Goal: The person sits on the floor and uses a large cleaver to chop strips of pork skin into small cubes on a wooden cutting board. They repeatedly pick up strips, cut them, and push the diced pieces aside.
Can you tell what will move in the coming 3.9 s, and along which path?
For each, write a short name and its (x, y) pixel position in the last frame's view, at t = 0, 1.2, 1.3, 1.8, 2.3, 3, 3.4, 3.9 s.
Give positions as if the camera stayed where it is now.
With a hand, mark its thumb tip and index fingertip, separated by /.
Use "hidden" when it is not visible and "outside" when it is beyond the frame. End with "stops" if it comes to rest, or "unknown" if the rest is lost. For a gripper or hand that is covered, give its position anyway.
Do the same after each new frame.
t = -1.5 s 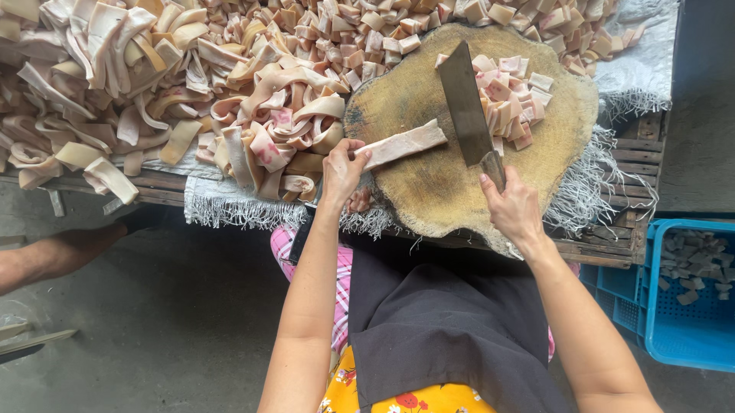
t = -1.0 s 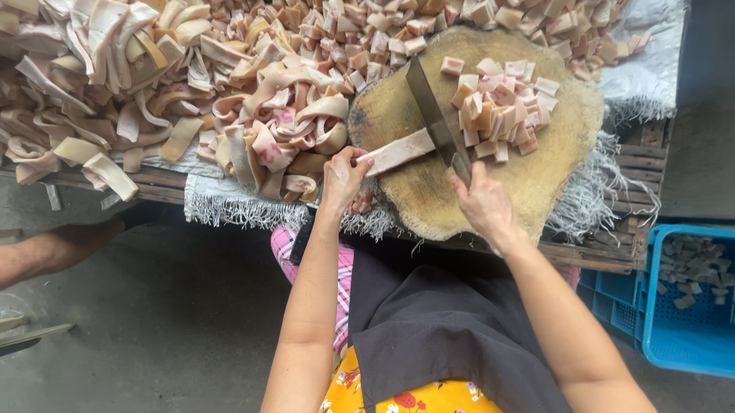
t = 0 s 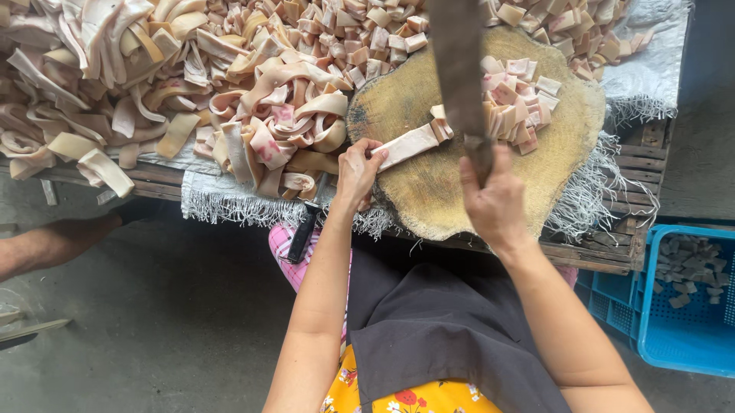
large cleaver: (462, 69) (436, 86) (418, 124) (465, 73) (437, 101) (470, 127) stops
tapered pork skin strip: hidden hidden hidden hidden hidden (293, 138) (386, 127) (395, 157)
left hand: (384, 151)/(378, 146) (399, 147)/(392, 142) (398, 146)/(392, 142) (397, 146)/(396, 139) (384, 152)/(382, 139) (288, 130)/(288, 110) (377, 110)/(374, 99) (376, 155)/(374, 139)
right hand: (462, 165)/(478, 161) (446, 171)/(460, 166) (438, 182)/(453, 182) (463, 175)/(480, 169) (453, 181)/(465, 179) (489, 188)/(505, 189) stops

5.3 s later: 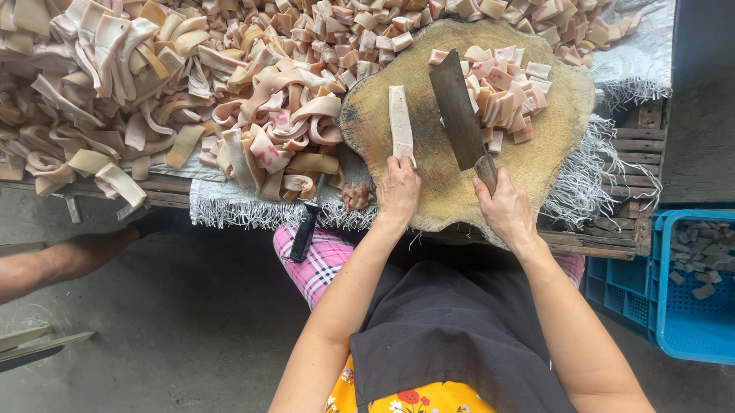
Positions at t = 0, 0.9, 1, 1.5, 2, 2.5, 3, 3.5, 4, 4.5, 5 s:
large cleaver: (459, 117) (460, 115) (470, 110) (507, 98) (413, 145) (409, 150) (350, 115) (366, 85) (448, 96) (449, 98) (430, 66)
tapered pork skin strip: (401, 126) (390, 153) (397, 146) (429, 156) (389, 146) (396, 146) (402, 146) (409, 145) (409, 145) (417, 148) (378, 133)
left hand: (415, 173)/(406, 163) (352, 147)/(349, 143) (374, 145)/(372, 133) (398, 127)/(390, 112) (369, 143)/(366, 138) (365, 150)/(366, 143) (364, 151)/(366, 143) (345, 177)/(346, 172) (331, 168)/(335, 157) (390, 127)/(384, 121) (347, 150)/(345, 143)
right hand: (475, 179)/(493, 177) (480, 178)/(490, 181) (486, 178)/(494, 181) (514, 182)/(518, 185) (454, 196)/(465, 185) (456, 192)/(472, 183) (396, 156)/(410, 145) (411, 137)/(425, 131) (468, 157)/(487, 146) (463, 161)/(485, 153) (453, 151)/(472, 142)

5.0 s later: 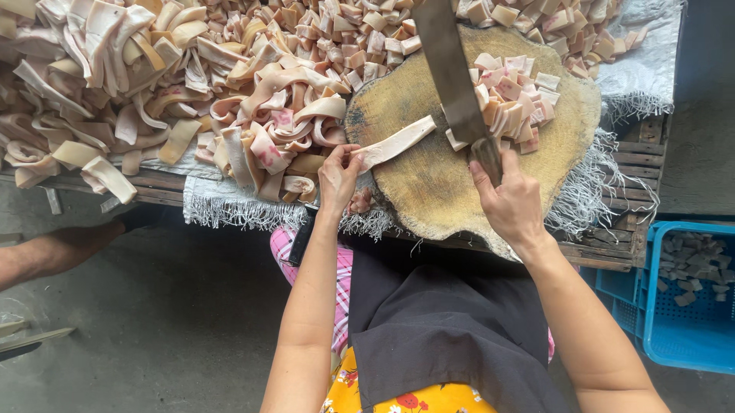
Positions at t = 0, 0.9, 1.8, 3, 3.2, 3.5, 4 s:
large cleaver: (454, 78) (416, 118) (464, 96) (425, 129) (460, 87) (412, 128) (453, 71)
tapered pork skin strip: (396, 142) (399, 150) (413, 151) (412, 157) (412, 155) (408, 160) (416, 154)
left hand: (359, 156)/(357, 149) (371, 160)/(366, 155) (398, 152)/(393, 150) (398, 151)/(393, 150) (399, 151)/(394, 151) (399, 154)/(394, 152) (386, 152)/(386, 144)
right hand: (473, 165)/(490, 156) (440, 175)/(458, 171) (475, 160)/(489, 159) (453, 183)/(470, 178) (477, 170)/(492, 167) (437, 186)/(454, 178) (463, 173)/(484, 164)

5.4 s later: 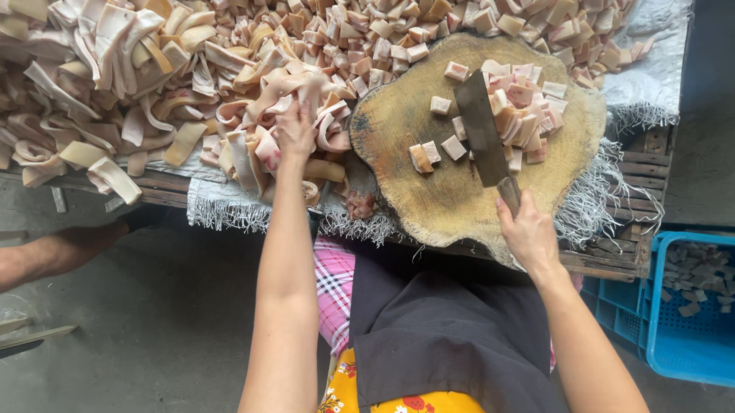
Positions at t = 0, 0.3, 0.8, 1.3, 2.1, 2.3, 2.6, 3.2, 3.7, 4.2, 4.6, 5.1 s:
large cleaver: (482, 134) (462, 134) (482, 136) (488, 81) (429, 123) (447, 124) (473, 78) (450, 88) (442, 101) (436, 146) (491, 136) (475, 136)
curved pale pork skin strip: (320, 111) (316, 118) (426, 149) (411, 156) (418, 155) (410, 160) (418, 154) (415, 160) (404, 163) hidden hidden hidden
tan pork skin strip: (324, 170) (324, 170) (324, 170) (324, 170) (324, 170) (324, 170) (324, 170) (324, 170) (324, 170) (316, 163) (298, 148) (410, 158)
left hand: (310, 101)/(311, 98) (308, 106)/(326, 107) (413, 145)/(412, 154) (376, 164)/(372, 164) (385, 166)/(382, 164) (387, 163)/(384, 162) (396, 161)/(392, 160) (400, 161)/(399, 159) (362, 158)/(364, 150) (329, 175)/(330, 155) (296, 147)/(296, 137) (383, 159)/(380, 149)
right hand: (497, 199)/(517, 197) (482, 211)/(494, 207) (500, 200)/(517, 201) (493, 182)/(509, 174) (450, 183)/(470, 175) (467, 188)/(481, 187) (474, 176)/(490, 167) (460, 185)/(474, 178) (461, 187)/(475, 181) (465, 206)/(480, 200) (508, 197)/(524, 203) (493, 197)/(508, 194)

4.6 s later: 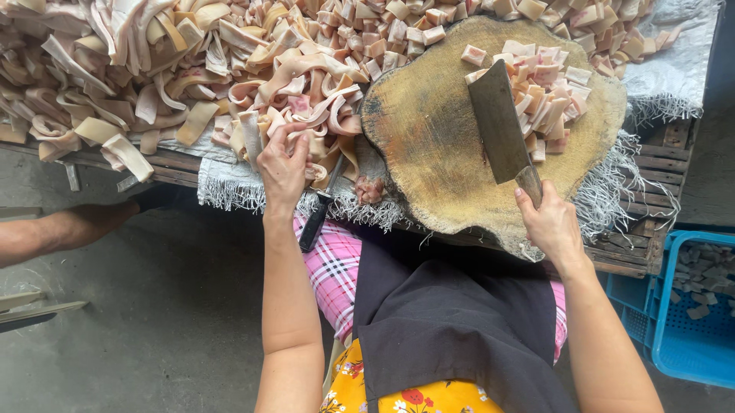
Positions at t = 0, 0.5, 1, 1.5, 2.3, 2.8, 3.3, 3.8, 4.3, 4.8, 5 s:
large cleaver: (501, 127) (485, 127) (442, 121) (464, 80) (441, 123) (434, 128) (423, 128) (412, 109) (452, 89) (483, 136) (483, 134)
tan pork skin strip: (303, 135) (416, 147) (418, 147) (424, 145) (422, 153) (427, 156) (426, 158) (418, 151) hidden hidden hidden
left hand: (303, 136)/(302, 126) (390, 150)/(387, 140) (386, 153)/(381, 147) (395, 151)/(392, 146) (405, 153)/(403, 147) (412, 154)/(409, 151) (404, 152)/(402, 145) (415, 159)/(412, 150) (405, 154)/(404, 124) (422, 132)/(426, 125) (427, 120)/(425, 118)
right hand: (517, 189)/(533, 196) (502, 189)/(517, 187) (463, 177)/(481, 173) (473, 169)/(490, 163) (468, 181)/(482, 173) (457, 191)/(475, 183) (450, 196)/(470, 186) (434, 171)/(453, 163) (472, 175)/(485, 173) (490, 206)/(504, 201) (489, 206)/(502, 202)

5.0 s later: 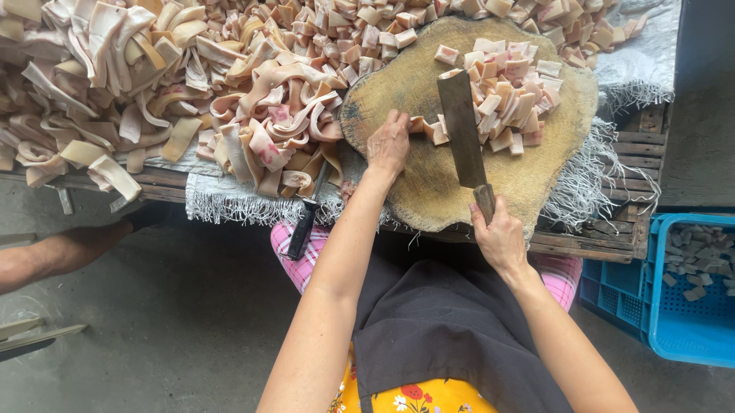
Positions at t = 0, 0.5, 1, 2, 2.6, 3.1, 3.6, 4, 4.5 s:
large cleaver: (463, 135) (440, 141) (424, 154) (497, 99) (460, 128) (471, 126) stops
long pink-stamped pork skin strip: (264, 147) (264, 147) (264, 147) (264, 147) (254, 149) (290, 134) (319, 83) (355, 133) (355, 132)
left hand: (408, 123)/(407, 121) (411, 145)/(405, 147) (407, 153)/(406, 149) (410, 124)/(416, 104) (278, 154)/(245, 149) (292, 136)/(293, 132) (325, 82)/(352, 77) (380, 105)/(377, 92) (388, 135)/(386, 133)
right hand: (472, 206)/(485, 201) (464, 209)/(477, 205) (447, 217)/(465, 213) (493, 198)/(501, 202) (479, 190)/(495, 191) (486, 188)/(504, 193) stops

